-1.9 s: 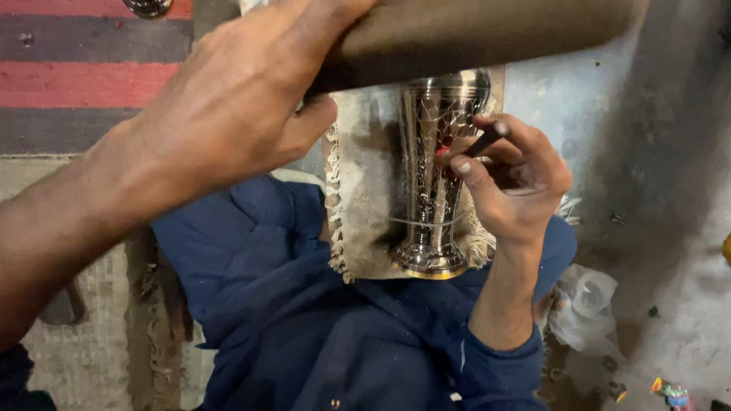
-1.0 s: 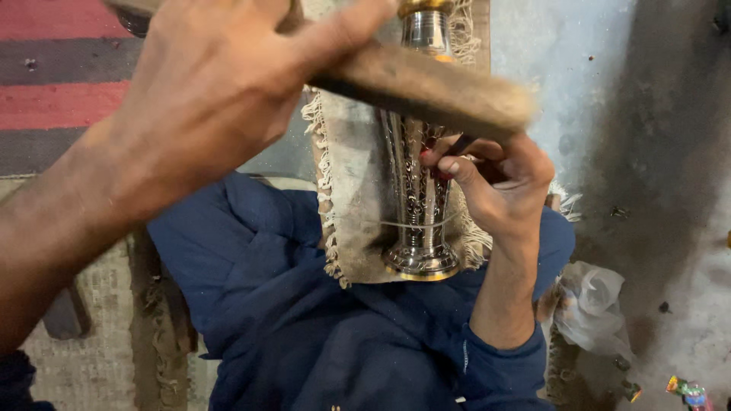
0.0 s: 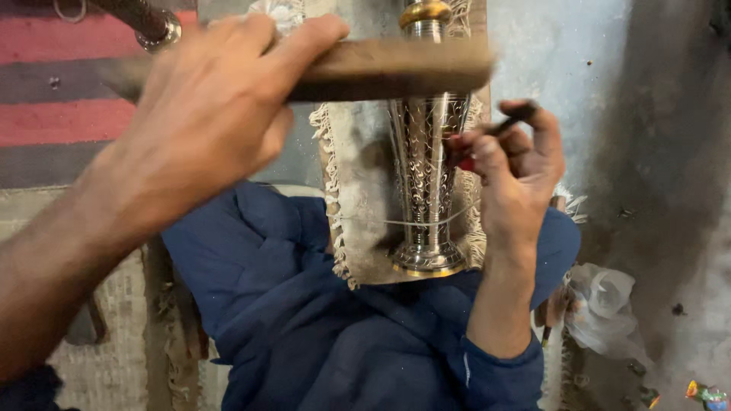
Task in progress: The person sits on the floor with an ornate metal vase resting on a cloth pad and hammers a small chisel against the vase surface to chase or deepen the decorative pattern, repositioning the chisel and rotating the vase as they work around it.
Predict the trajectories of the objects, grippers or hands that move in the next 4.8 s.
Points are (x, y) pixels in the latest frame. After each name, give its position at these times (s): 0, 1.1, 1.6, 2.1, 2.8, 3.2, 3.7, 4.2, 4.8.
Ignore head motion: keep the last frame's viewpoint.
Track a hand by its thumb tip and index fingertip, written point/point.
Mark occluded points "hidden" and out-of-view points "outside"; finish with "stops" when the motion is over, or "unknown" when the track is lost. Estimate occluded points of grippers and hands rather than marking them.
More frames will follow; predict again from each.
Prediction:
wooden mallet stick: (308, 72) (412, 61) (410, 70) (409, 76) (428, 57) (416, 68) (410, 46) (370, 69) (285, 123)
small metal chisel: (498, 127) (481, 162) (478, 161) (475, 163) (476, 164) (475, 163) (478, 155) (492, 150) (476, 178)
left hand: (268, 98)/(324, 32) (348, 73)/(421, 21) unknown
right hand: (484, 134)/(508, 102) (461, 163)/(499, 145) (457, 162)/(495, 145) (457, 163)/(489, 143) (456, 168)/(487, 142) (457, 167)/(485, 141) (462, 159)/(487, 136) (483, 156)/(511, 135) (457, 179)/(492, 163)

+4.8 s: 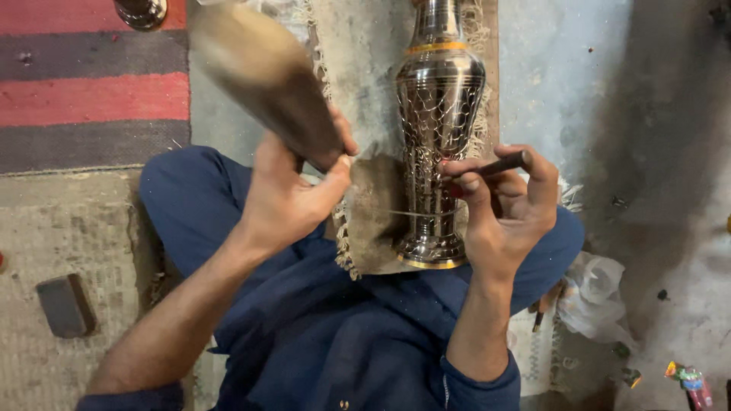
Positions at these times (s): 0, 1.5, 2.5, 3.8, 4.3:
wooden mallet stick: (291, 108) (404, 104) (375, 118) (421, 97) (321, 110)
left hand: (346, 164)/(334, 115) (358, 90)/(422, 43) (344, 84)/(407, 54) (392, 60)/(473, 24) (271, 171)/(306, 78)
right hand: (469, 170)/(506, 154) (463, 169)/(519, 156) (469, 172)/(507, 158) (468, 165)/(505, 153) (592, 272)/(627, 270)

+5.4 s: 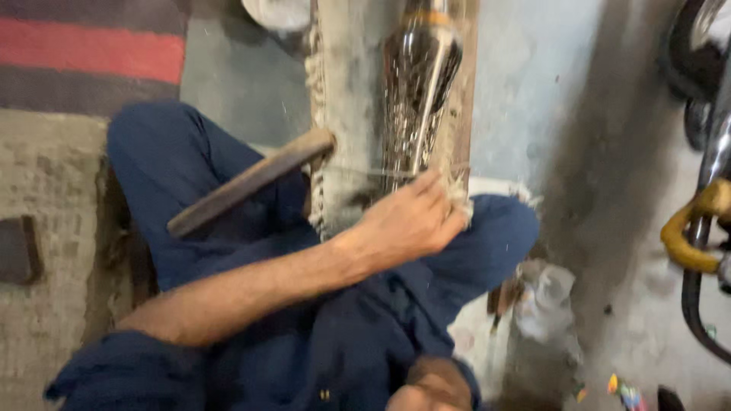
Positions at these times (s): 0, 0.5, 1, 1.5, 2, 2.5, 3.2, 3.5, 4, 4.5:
wooden mallet stick: (254, 183) (254, 183) (254, 183) (254, 183) (275, 150) (311, 80) (317, 93) (309, 77) (311, 88) (291, 69)
small metal chisel: hidden (477, 199) (484, 67) (425, 92) stops
ornate metal vase with gold rings: (418, 78) (418, 74) (418, 63) (410, 61) (426, 55) stops
left hand: (445, 224)/(450, 210) (423, 228)/(434, 211) (440, 231)/(440, 220) (407, 230)/(417, 212) (288, 195)/(277, 152) (306, 138)/(290, 48) (292, 112)/(326, 44) (283, 111)/(327, 40) (288, 100)/(327, 36) (276, 111)/(317, 29)
right hand: (441, 333)/(463, 332) (470, 201)/(471, 181) (480, 77)/(473, 49) (429, 109)/(416, 76) (428, 108)/(425, 75) (427, 112)/(425, 72) (426, 113)/(419, 78) (428, 114)/(420, 80) stops

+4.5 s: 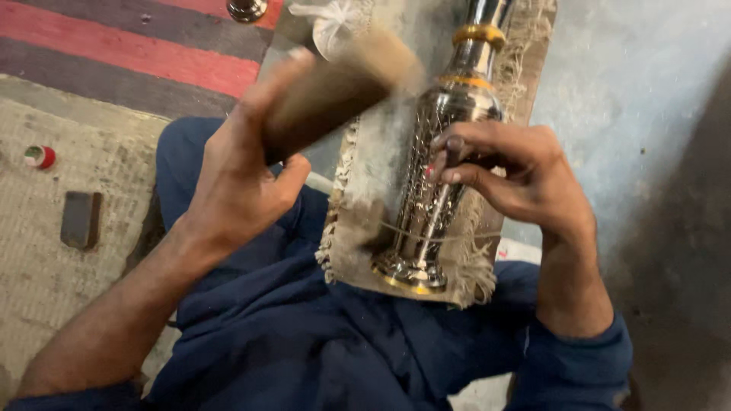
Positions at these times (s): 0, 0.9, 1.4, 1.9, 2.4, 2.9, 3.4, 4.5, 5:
wooden mallet stick: (308, 112) (244, 113) (285, 91) (328, 118) (326, 122) (318, 106) (303, 86) (271, 116) (327, 145)
small metal chisel: (451, 155) (450, 139) (447, 143) (449, 146) (448, 151) (448, 150) (447, 132) (463, 156) (462, 158)
left hand: (290, 148)/(333, 79) (305, 159)/(268, 71) (312, 142)/(294, 80) (305, 147)/(320, 82) (294, 127)/(332, 78) (291, 122)/(328, 69) (307, 141)/(292, 45) (329, 174)/(312, 111) (320, 176)/(321, 105)
right hand: (452, 170)/(445, 138) (447, 159)/(444, 119) (443, 162)/(446, 121) (444, 162)/(442, 128) (446, 166)/(439, 125) (447, 162)/(439, 129) (444, 156)/(443, 117) (462, 171)/(460, 144) (459, 177)/(455, 144)

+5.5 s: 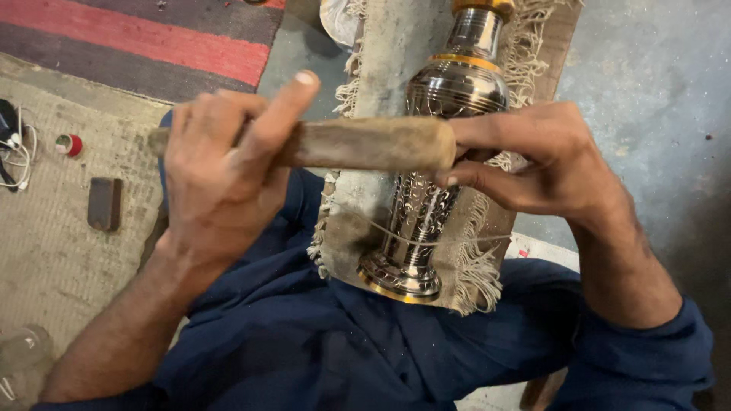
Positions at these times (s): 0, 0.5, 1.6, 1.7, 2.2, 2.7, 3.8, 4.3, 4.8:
wooden mallet stick: (308, 144) (287, 145) (300, 129) (298, 125) (289, 145) (278, 144) (258, 176) (274, 180) (319, 63)
small metal chisel: (446, 160) (445, 164) (458, 163) (453, 151) (513, 132) (577, 111) (595, 223) (487, 157) (479, 150)
ornate metal vase with gold rings: (452, 105) (452, 105) (452, 105) (452, 105) (452, 105) (452, 105) (443, 113) (415, 104) (415, 104)
left hand: (285, 138)/(300, 84) (273, 140)/(279, 62) (277, 136)/(303, 79) (286, 139)/(290, 56) (251, 124)/(271, 87) (262, 188)/(268, 132) (409, 304)/(417, 311) (274, 201)/(291, 166) (275, 107)/(319, 37)
right hand: (449, 180)/(438, 138) (456, 182)/(448, 143) (453, 177)/(445, 138) (448, 166)/(443, 132) (446, 179)/(433, 143) (527, 130)/(545, 106) (586, 223)/(593, 214) (464, 150)/(512, 137) (459, 149)/(502, 129)

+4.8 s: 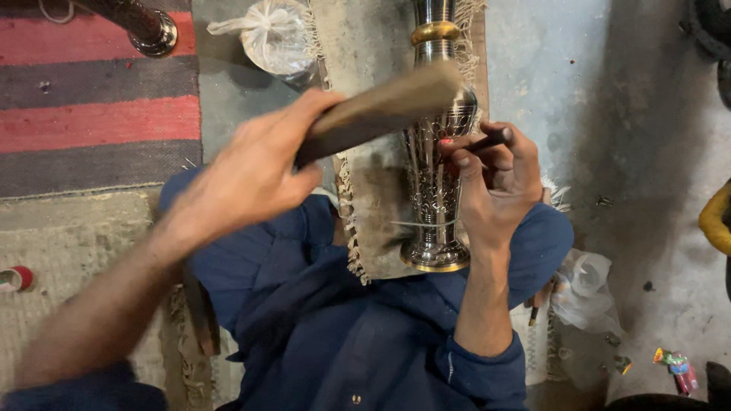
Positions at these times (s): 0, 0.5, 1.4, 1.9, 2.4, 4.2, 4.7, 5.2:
wooden mallet stick: (348, 123) (438, 88) (393, 68) (457, 68) (392, 67) (400, 54) (448, 41) (410, 49)
small metal chisel: (480, 145) (476, 145) (477, 144) (483, 141) (481, 141) (485, 130) stops
left hand: (309, 166)/(331, 99) (361, 57)/(442, 34) (365, 57)/(440, 29) (364, 61)/(425, 41) (367, 54)/(421, 42) (332, 48)/(372, 30) (352, 49)/(379, 24) (352, 27)/(407, 14)
right hand: (463, 148)/(492, 126) (456, 146)/(484, 130) (466, 144)/(494, 132) (467, 145)/(492, 130) (464, 142)/(491, 129) (467, 132)/(504, 111) (469, 135)/(507, 114) (467, 134)/(500, 111)

